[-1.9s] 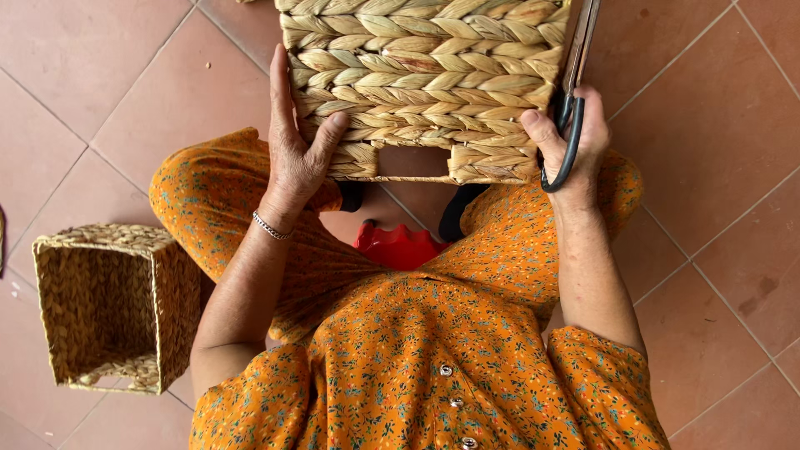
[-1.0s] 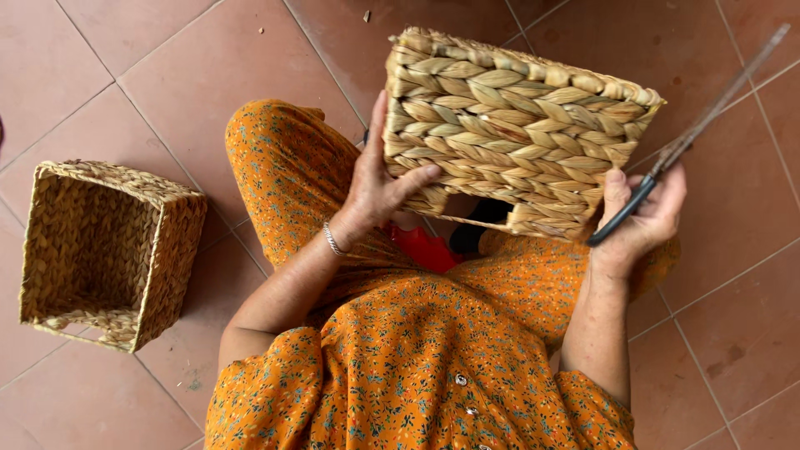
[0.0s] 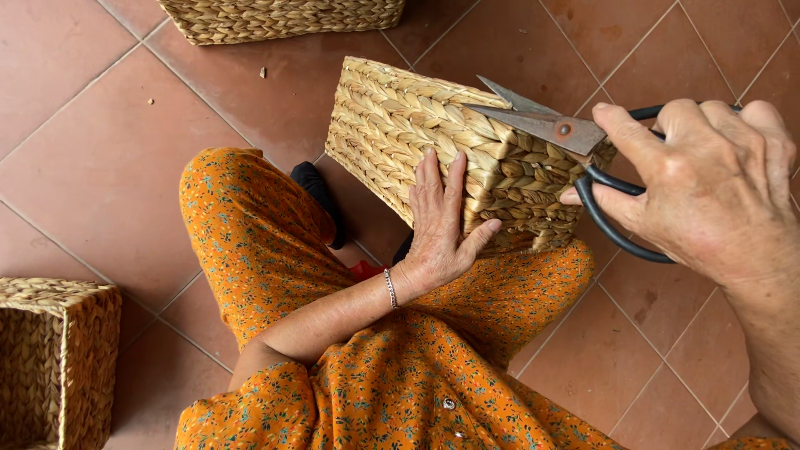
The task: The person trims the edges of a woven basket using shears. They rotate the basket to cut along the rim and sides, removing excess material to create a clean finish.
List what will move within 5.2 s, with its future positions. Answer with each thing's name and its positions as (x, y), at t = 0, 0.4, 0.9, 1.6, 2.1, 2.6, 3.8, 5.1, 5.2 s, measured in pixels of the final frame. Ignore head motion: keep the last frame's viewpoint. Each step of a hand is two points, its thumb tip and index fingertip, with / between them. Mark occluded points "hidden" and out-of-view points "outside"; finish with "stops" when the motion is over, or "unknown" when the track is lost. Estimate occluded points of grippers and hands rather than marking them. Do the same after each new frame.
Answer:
large rectangular woven basket: (462, 153) (452, 146) (452, 136) (481, 142) (487, 123) (480, 113) (494, 116) (502, 116) (507, 114)
black-handled metal shears: (572, 132) (578, 138) (569, 113) (642, 124) (637, 124) (617, 117) (508, 177) (478, 166) (522, 143)
left hand: (497, 224)/(457, 157) (498, 224)/(463, 157) (510, 221)/(484, 154) (335, 90)/(336, 95) (352, 109)/(333, 78) (354, 123)/(332, 73) (398, 131)/(398, 120) (381, 146)/(346, 104) (381, 149)/(348, 99)
right hand: (575, 198)/(606, 115) (573, 200)/(632, 133) (532, 150)/(579, 112) (609, 143)/(647, 105) (625, 118)/(642, 101) (601, 111)/(621, 98) (504, 213)/(523, 170) (468, 191)/(489, 150) (498, 175)/(524, 145)

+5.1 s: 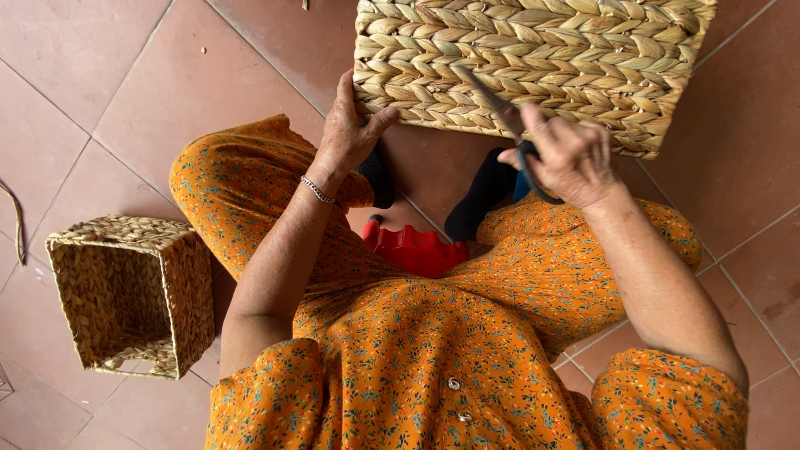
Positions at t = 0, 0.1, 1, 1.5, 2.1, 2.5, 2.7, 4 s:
large rectangular woven basket: (528, 63) (531, 60) (558, 82) (558, 82) (558, 82) (558, 82) (558, 82) (455, 32)
black-handled metal shears: (512, 122) (569, 90) (563, 134) (551, 134) (546, 136) (538, 137) (540, 140) (639, 62)
left hand: (397, 109)/(357, 63) (397, 112)/(353, 58) (477, 78)/(492, 55) (475, 61)/(499, 54) (476, 61)/(489, 67) (463, 60)/(483, 58) (434, 18)/(439, 15) (398, 145)/(362, 55)
right hand: (500, 154)/(526, 102) (536, 134)/(572, 92) (558, 177)/(584, 125) (556, 175)/(567, 124) (545, 173)/(564, 121) (533, 178)/(556, 121) (533, 176)/(558, 120) (629, 71)/(625, 83)

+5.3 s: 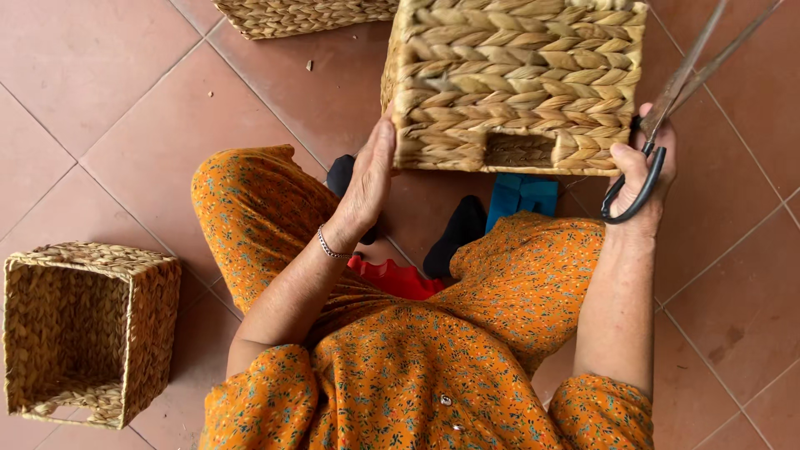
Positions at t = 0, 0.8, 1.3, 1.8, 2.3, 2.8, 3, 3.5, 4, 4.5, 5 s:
large rectangular woven basket: (515, 81) (501, 76) (501, 76) (501, 76) (501, 76) (527, 72) (520, 74) (510, 78) (546, 76) (539, 116) (525, 136)
black-handled metal shears: (660, 112) (688, 150) (431, 250) (418, 191) (425, 222) (532, 212) (527, 210) (659, 153) (588, 80) (483, 160) (532, 134)
left hand: (388, 123)/(400, 95) (385, 135)/(388, 138) (390, 137)/(384, 144) (390, 139)/(384, 146) (338, 130)/(341, 114) (425, 120)/(442, 97) (437, 125)/(436, 99) (441, 134)/(436, 108) (543, 167)/(514, 74) (467, 122)/(433, 48) (435, 147)/(409, 66)
right hand: (622, 149)/(653, 105) (665, 161)/(687, 127) (445, 270)/(426, 251) (414, 207)/(408, 200) (412, 243)/(428, 212) (508, 233)/(540, 196) (506, 233)/(540, 198) (607, 178)/(654, 154) (535, 117)/(610, 70) (457, 207)/(508, 144) (508, 182)/(549, 114)

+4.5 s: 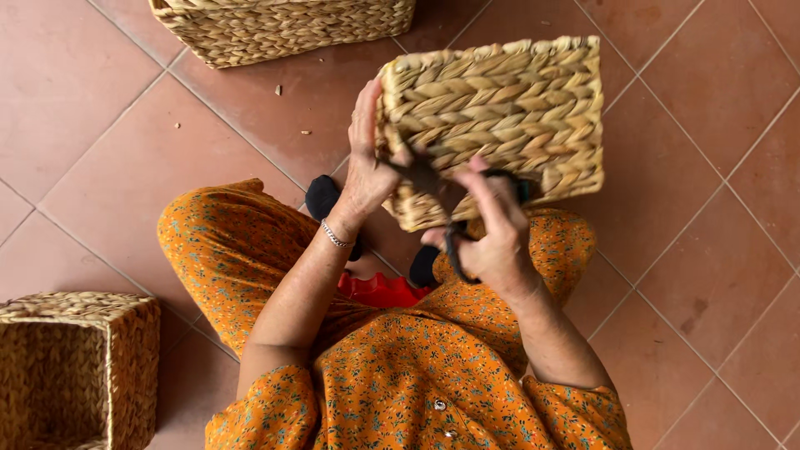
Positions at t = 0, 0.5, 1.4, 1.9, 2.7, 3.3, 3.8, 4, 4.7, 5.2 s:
large rectangular woven basket: (490, 125) (477, 147) (475, 143) (469, 149) (472, 159) (468, 159) (487, 114) (513, 104) (522, 102) (441, 109)
black-handled metal shears: (440, 190) (482, 159) (449, 142) (488, 129) (481, 139) (476, 134) (498, 136) (565, 112) (701, 121) (581, 145)
left hand: (420, 148)/(376, 82) (393, 177)/(355, 101) (403, 186)/(361, 108) (395, 184)/(356, 105) (398, 201)/(361, 118) (403, 203)/(365, 122) (439, 135)/(422, 79) (416, 78)/(430, 42) (387, 131)/(378, 109) (337, 131)/(295, 99)
right hand: (422, 238)/(461, 173) (467, 205)/(494, 140) (448, 186)/(461, 118) (474, 174)/(502, 110) (471, 189)/(492, 121) (472, 187)/(494, 119) (462, 191)/(511, 132) (523, 150)/(582, 107) (666, 121)/(717, 89) (562, 145)/(584, 123)

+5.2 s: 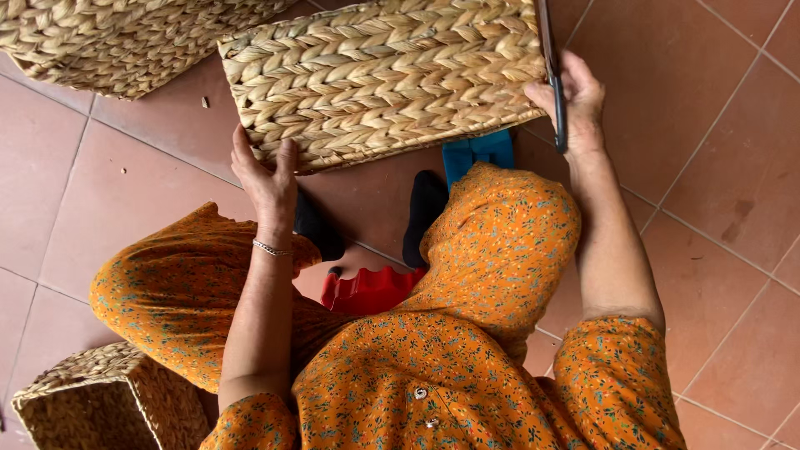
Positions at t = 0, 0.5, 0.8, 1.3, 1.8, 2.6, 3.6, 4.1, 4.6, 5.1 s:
large rectangular woven basket: (388, 81) (387, 106) (391, 110) (382, 118) (383, 113) (382, 107) (393, 116) (410, 93) (419, 78) (427, 77)
black-handled metal shears: (552, 72) (561, 155) (564, 183) (535, 181) (550, 185) (569, 210) (542, 181) (595, 157) (607, 101) (594, 93)
left hand: (289, 137)/(236, 118) (443, 143)/(448, 124) (468, 137)/(469, 125) (452, 128)/(477, 127) (456, 99)/(461, 92) (482, 129)/(491, 128) (433, 179)/(447, 161) (441, 187)/(450, 180) (225, 123)/(238, 107) (278, 119)/(261, 97)
right hand: (531, 80)/(550, 46) (546, 186)/(573, 149) (550, 219)/(578, 175) (529, 211)/(554, 171) (535, 205)/(567, 176) (544, 230)/(584, 206) (519, 204)/(559, 169) (569, 172)/(592, 159) (575, 123)/(614, 98) (565, 103)/(597, 77)

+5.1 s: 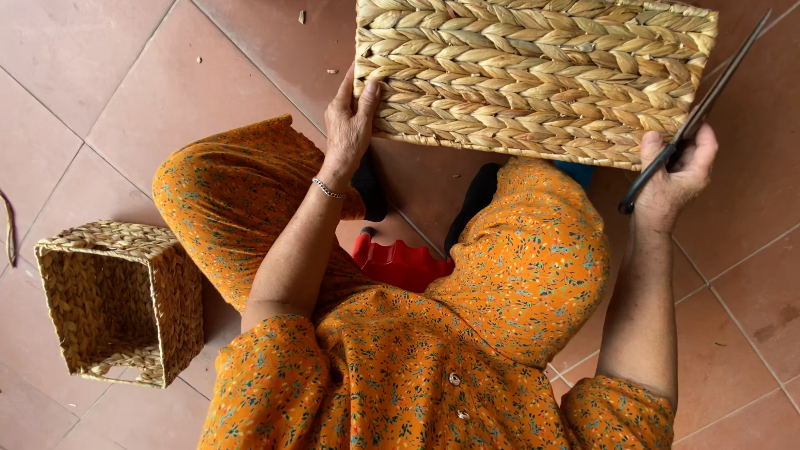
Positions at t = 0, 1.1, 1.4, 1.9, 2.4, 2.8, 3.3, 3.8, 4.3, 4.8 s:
large rectangular woven basket: (528, 77) (556, 111) (541, 118) (535, 112) (518, 108) (540, 118) (571, 124) (572, 134) stops
black-handled metal shears: (685, 135) (768, 134) (741, 144) (720, 173) (725, 208) (675, 177) (687, 185) (683, 201) (689, 222) (688, 218)
left hand: (374, 83)/(361, 60) (414, 35)/outside (399, 105)/(394, 73) (391, 98)/(390, 68) (400, 93)/(402, 67) (415, 101)/(417, 64) (462, 101)/(472, 59) (466, 108)/(481, 64) stops
right hand: (652, 137)/(692, 120) (738, 128)/(782, 112) (724, 121)/(764, 106) (741, 135)/(755, 143) (698, 196)/(731, 175) (654, 176)/(672, 193) (672, 179)/(673, 214) (670, 196)/(670, 233) (675, 205)/(678, 217) (667, 212)/(678, 229)

